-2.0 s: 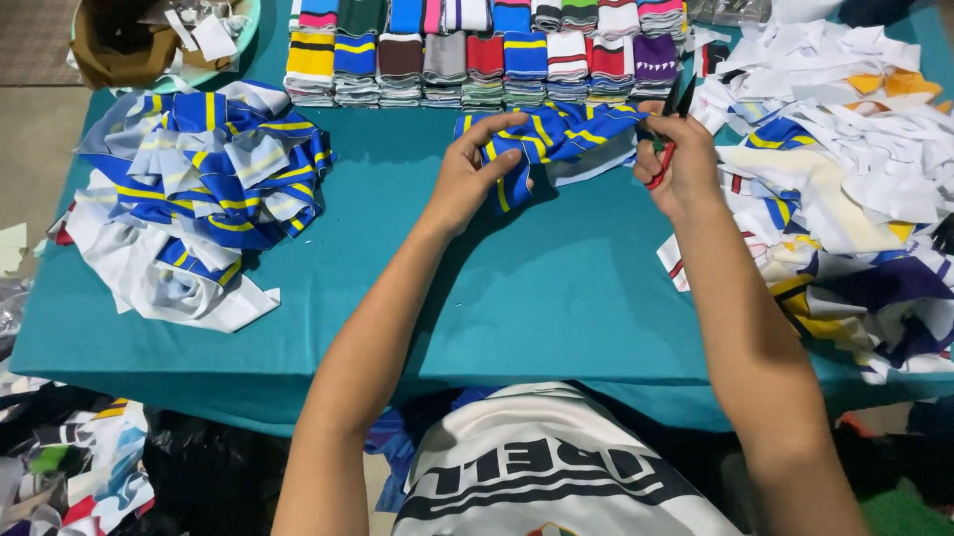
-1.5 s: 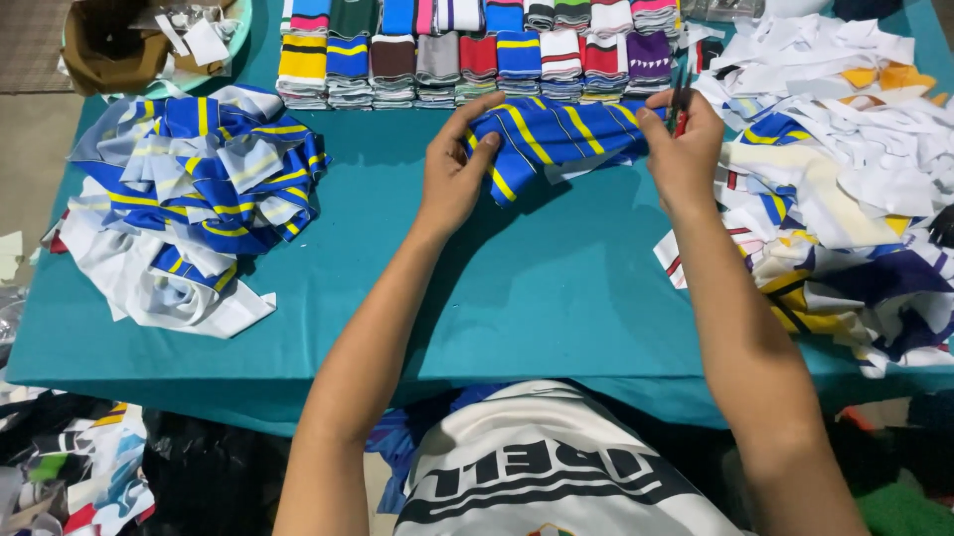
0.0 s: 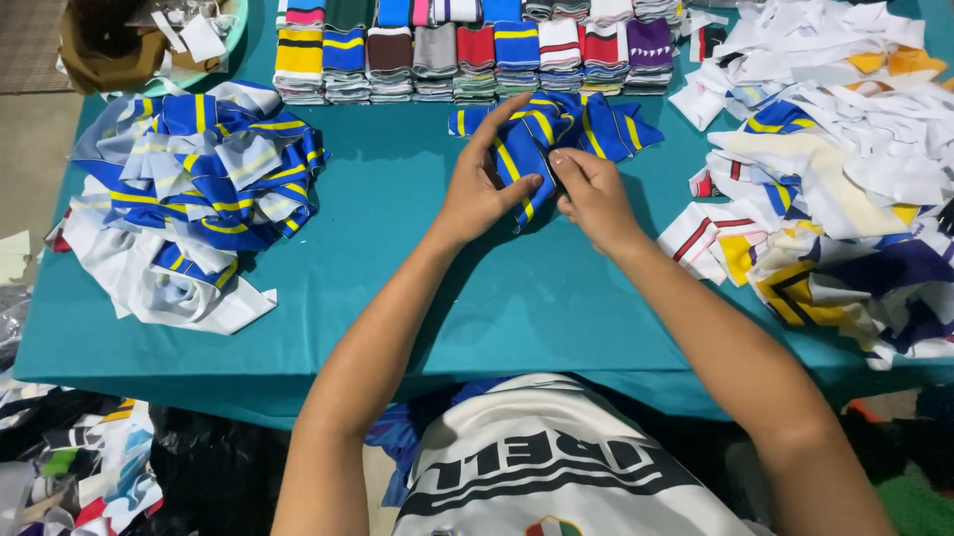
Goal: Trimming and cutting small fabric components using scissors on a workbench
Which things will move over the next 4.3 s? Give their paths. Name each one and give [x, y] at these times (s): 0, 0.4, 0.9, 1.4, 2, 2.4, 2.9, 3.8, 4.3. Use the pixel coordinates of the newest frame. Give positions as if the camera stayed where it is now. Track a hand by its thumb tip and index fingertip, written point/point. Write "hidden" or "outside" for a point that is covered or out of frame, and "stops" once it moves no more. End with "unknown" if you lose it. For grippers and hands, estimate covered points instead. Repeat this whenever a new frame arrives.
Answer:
blue fabric with yellow stripes: [546, 140] [547, 139] [546, 140] [547, 141] [548, 142] [545, 144] [545, 143] [524, 137] [535, 127]
red-handled scissors: [550, 167] [551, 166] [554, 170] [555, 170] [559, 173] [561, 173] [562, 169] [591, 146] [651, 108]
left hand: [542, 176]/[526, 101] [542, 176]/[522, 98] [549, 180]/[531, 100] [548, 181]/[530, 98] [552, 187]/[533, 98] [556, 194]/[537, 101] [552, 197]/[539, 101] [446, 115]/[438, 81] [477, 129]/[488, 98]
right hand: [553, 156]/[545, 177] [553, 155]/[549, 178] [554, 153]/[543, 168] [554, 153]/[556, 178] [557, 150]/[545, 168] [558, 148]/[555, 173] [560, 147]/[565, 176] [574, 149]/[578, 140] [633, 94]/[630, 94]

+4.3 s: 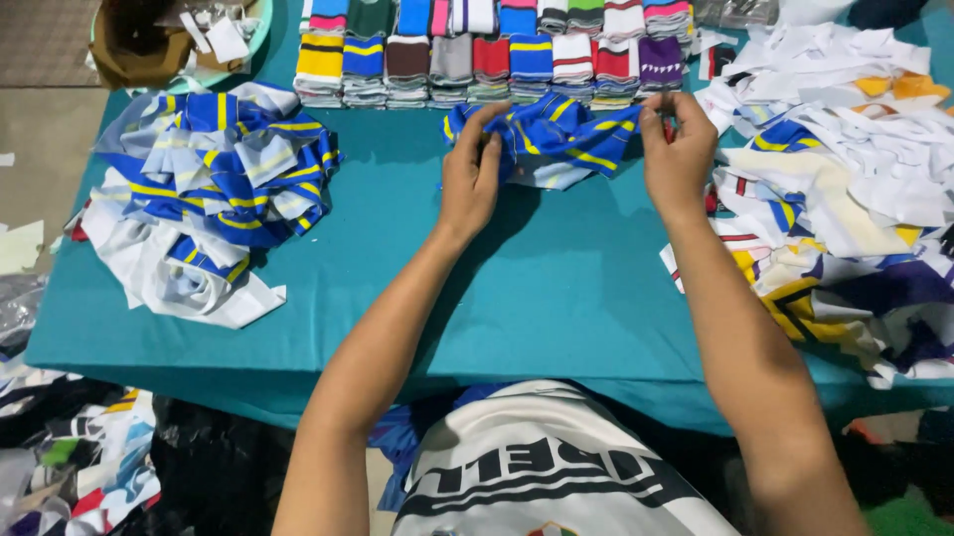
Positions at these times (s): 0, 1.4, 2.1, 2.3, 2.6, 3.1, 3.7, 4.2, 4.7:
red-handled scissors: [666, 122] [612, 152] [557, 175] [556, 173] [557, 171] [559, 170] [562, 169] [604, 156] [614, 133]
left hand: [495, 136]/[508, 107] [522, 151]/[515, 109] [547, 170]/[526, 102] [550, 172]/[527, 104] [550, 175]/[528, 103] [555, 182]/[534, 103] [558, 187]/[536, 103] [491, 127]/[503, 101] [500, 133]/[501, 92]
right hand: [649, 108]/[646, 108] [579, 150]/[590, 131] [560, 162]/[554, 187] [558, 163]/[556, 189] [560, 160]/[562, 189] [563, 157]/[567, 188] [566, 155]/[560, 183] [574, 183]/[597, 144] [596, 135]/[592, 117]

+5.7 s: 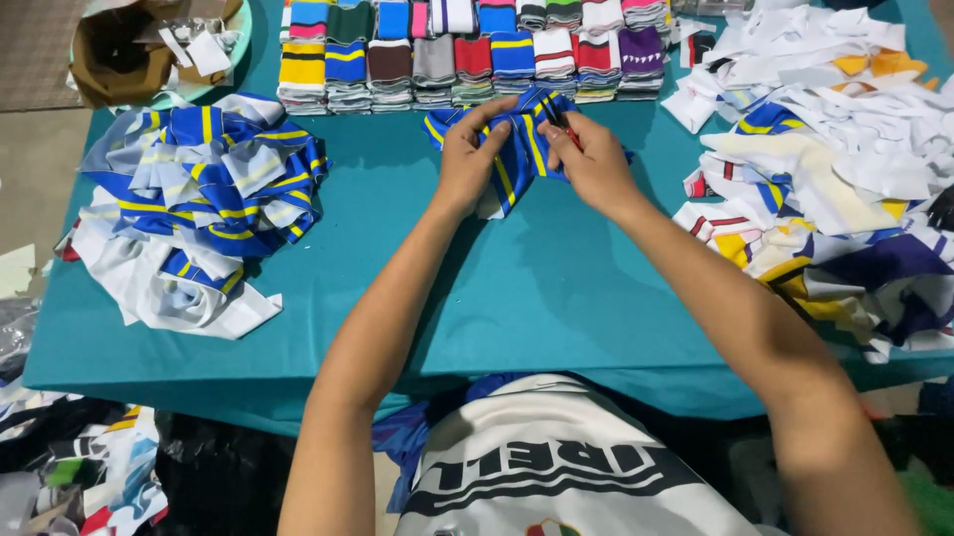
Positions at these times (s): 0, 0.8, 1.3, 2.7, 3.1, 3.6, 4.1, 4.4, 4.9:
red-handled scissors: [563, 127] [541, 162] [551, 168] [562, 166] [562, 166] [562, 165] [558, 164] [554, 161] [580, 143]
left hand: [507, 122]/[516, 100] [498, 128]/[484, 76] [526, 154]/[514, 87] [543, 170]/[532, 96] [541, 171]/[530, 94] [542, 177]/[533, 96] [543, 182]/[537, 97] [539, 183]/[538, 98] [464, 101]/[479, 89]
right hand: [549, 126]/[543, 145] [548, 151]/[525, 174] [550, 150]/[549, 175] [556, 141]/[564, 171] [557, 141]/[567, 171] [557, 141]/[560, 170] [556, 143]/[555, 172] [551, 145]/[553, 173] [548, 164]/[568, 127]

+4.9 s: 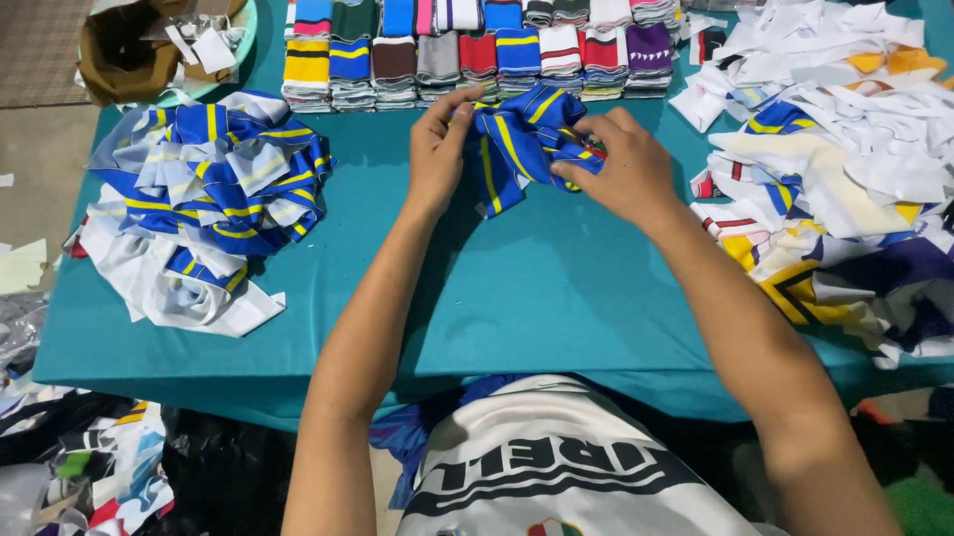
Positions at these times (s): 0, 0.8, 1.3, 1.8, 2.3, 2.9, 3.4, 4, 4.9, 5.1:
blue fabric with yellow stripes: [526, 140] [542, 142] [531, 117] [514, 160] [531, 145] stops
red-handled scissors: [587, 146] [633, 135] [666, 88] [627, 114] [551, 179] [547, 178] [548, 175] [556, 174] stops
left hand: [468, 104]/[483, 91] [489, 156]/[504, 126] [473, 146]/[487, 128] [498, 143]/[498, 104] [517, 153]/[505, 95] [523, 155]/[507, 89] [516, 153]/[495, 83] [532, 166]/[516, 91] stops
right hand: [554, 167]/[575, 130] [600, 159]/[620, 131] [631, 94]/[634, 95] [601, 113]/[597, 108] [546, 152]/[544, 193] [544, 156]/[537, 180] [547, 151]/[541, 184] [550, 152]/[547, 172] stops

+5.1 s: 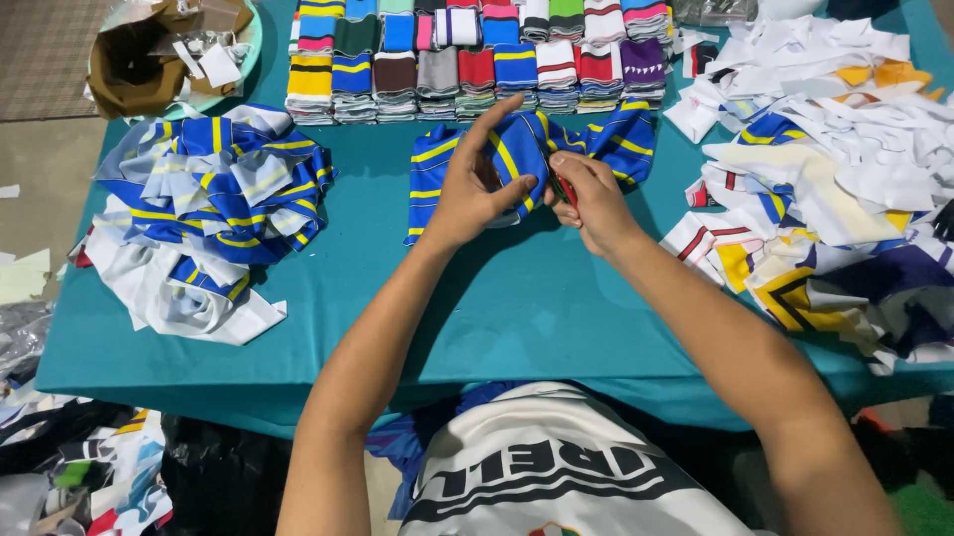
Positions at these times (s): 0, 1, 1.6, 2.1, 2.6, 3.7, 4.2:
blue fabric with yellow stripes: [531, 153] [533, 156] [532, 155] [531, 156] [536, 94] [519, 167] [521, 167]
red-handled scissors: [558, 180] [563, 178] [561, 176] [601, 147] [697, 89] [642, 125] [646, 132]
left hand: [535, 176]/[518, 102] [541, 185]/[526, 104] [539, 186]/[527, 103] [459, 118]/[470, 106] [487, 140]/[489, 110] [501, 153]/[506, 134] [484, 150]/[495, 127]
right hand: [553, 158]/[551, 182] [556, 153]/[552, 176] [556, 152]/[549, 173] [589, 178]/[596, 146] [678, 87]/[678, 71] [610, 130]/[630, 154] [616, 132]/[620, 127]

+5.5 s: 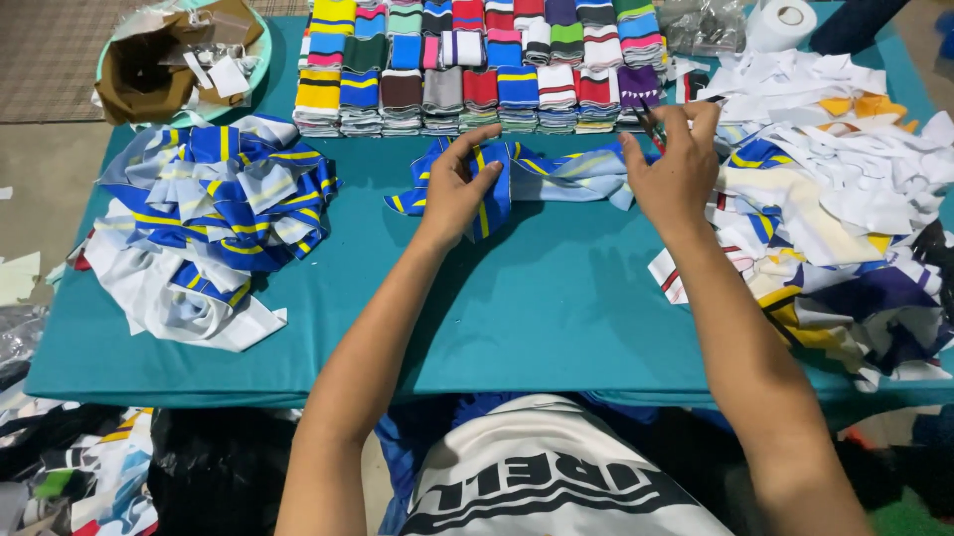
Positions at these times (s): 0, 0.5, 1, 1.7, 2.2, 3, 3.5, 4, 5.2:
blue fabric with yellow stripes: [519, 174] [509, 185] [522, 173] [549, 170] [553, 167] [552, 169] [548, 169] stops
red-handled scissors: [653, 128] [613, 168] [631, 166] [635, 146] [543, 203] [552, 199] [556, 200] [558, 200] [566, 201]
left hand: [496, 166]/[499, 126] [499, 175]/[499, 142] [449, 135]/[473, 109] [521, 187]/[514, 135] [524, 181]/[500, 117] [540, 191]/[516, 122] [545, 197]/[521, 125] [554, 205]/[530, 126] [550, 214]/[536, 126]
right hand: [628, 140]/[652, 121] [604, 176]/[600, 162] [613, 190]/[617, 170] [607, 153]/[610, 143] [546, 189]/[530, 201] [549, 181]/[549, 213] [551, 177]/[552, 213] [552, 174]/[551, 207] [557, 172]/[559, 200]

